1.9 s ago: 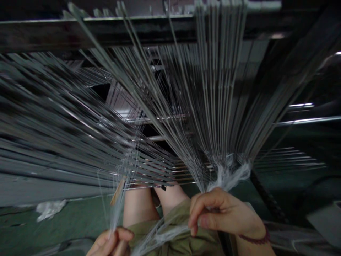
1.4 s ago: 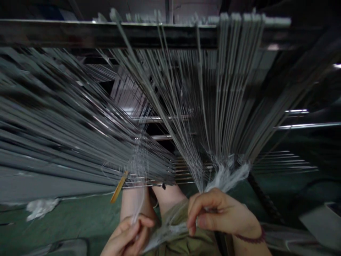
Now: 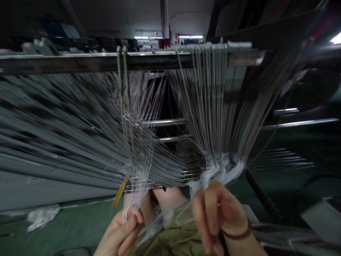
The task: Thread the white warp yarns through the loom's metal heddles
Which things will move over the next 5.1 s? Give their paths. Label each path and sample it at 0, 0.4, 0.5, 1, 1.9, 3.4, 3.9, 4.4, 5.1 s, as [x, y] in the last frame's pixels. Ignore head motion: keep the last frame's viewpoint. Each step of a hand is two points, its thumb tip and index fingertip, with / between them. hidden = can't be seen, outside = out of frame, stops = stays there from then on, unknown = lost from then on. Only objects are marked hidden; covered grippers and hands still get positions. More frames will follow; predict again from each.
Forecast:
thin bunch of white warp yarns: [136, 199] [137, 197] [137, 197] [116, 183] hidden hidden hidden hidden hidden
thick bunch of white warp yarns: [221, 173] [221, 173] [220, 176] [216, 174] [208, 164] [171, 137] [187, 151] [192, 155] [192, 154]
bunch of metal heddles: [133, 117] [133, 120] [134, 116] [119, 131] [44, 112] [44, 110] [31, 104] [34, 104] [31, 104]
left hand: [136, 214]/[138, 220] [141, 212]/[146, 213] [138, 213]/[139, 219] [97, 183]/[65, 168] [57, 96]/[51, 91] [69, 101]/[71, 95] [62, 98]/[57, 91] [58, 98]/[53, 90] [54, 99]/[51, 90]
right hand: [213, 202]/[199, 224] [207, 208]/[191, 234] [221, 221]/[207, 252] [164, 170]/[159, 143] [144, 124]/[132, 106] [91, 104]/[68, 101] [82, 102]/[54, 95] [79, 99]/[57, 90] [78, 98]/[63, 96]

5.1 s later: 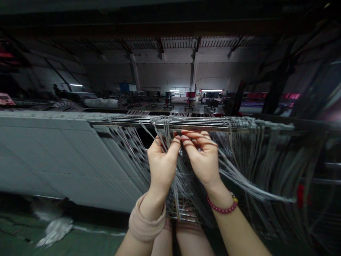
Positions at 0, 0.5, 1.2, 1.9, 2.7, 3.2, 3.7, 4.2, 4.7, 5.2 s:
thin bunch of white warp yarns: hidden hidden hidden hidden hidden hidden [197, 203] [203, 216] [199, 225] [201, 233]
thick bunch of white warp yarns: [250, 186] [250, 186] [250, 186] [242, 173] [238, 177] [236, 180] [249, 196] stops
bunch of metal heddles: [167, 138] [167, 138] [166, 138] [170, 149] [171, 153] [183, 155] [188, 151] [186, 153] [181, 147] [179, 148]
left hand: [179, 137]/[178, 133] [179, 136]/[176, 132] [179, 136]/[180, 134] [178, 137]/[180, 136] [180, 140]/[183, 143] [190, 172]/[186, 162] [203, 198]/[191, 178] [217, 246]/[200, 216] outside/[208, 252] unknown
right hand: [186, 137]/[181, 136] [186, 137]/[183, 135] [185, 137]/[182, 135] [183, 137]/[180, 141] [184, 136]/[179, 139] [183, 145]/[183, 146] [191, 162]/[190, 162] [190, 162]/[189, 162] stops

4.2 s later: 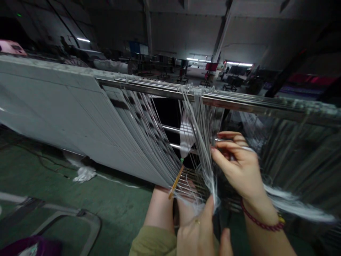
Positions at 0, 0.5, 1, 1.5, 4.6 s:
thin bunch of white warp yarns: [213, 199] [205, 204] [205, 210] [205, 216] [203, 217]
thick bunch of white warp yarns: [293, 203] [294, 203] [291, 201] [287, 200] [279, 222]
bunch of metal heddles: [202, 135] [198, 129] [196, 129] [193, 130] [184, 130]
left hand: [222, 227]/[210, 199] [205, 235]/[210, 225] unknown
right hand: [212, 148]/[211, 148] [212, 148]/[211, 149] [210, 150]/[209, 149] [207, 149]/[206, 149] [205, 240]/[200, 255]

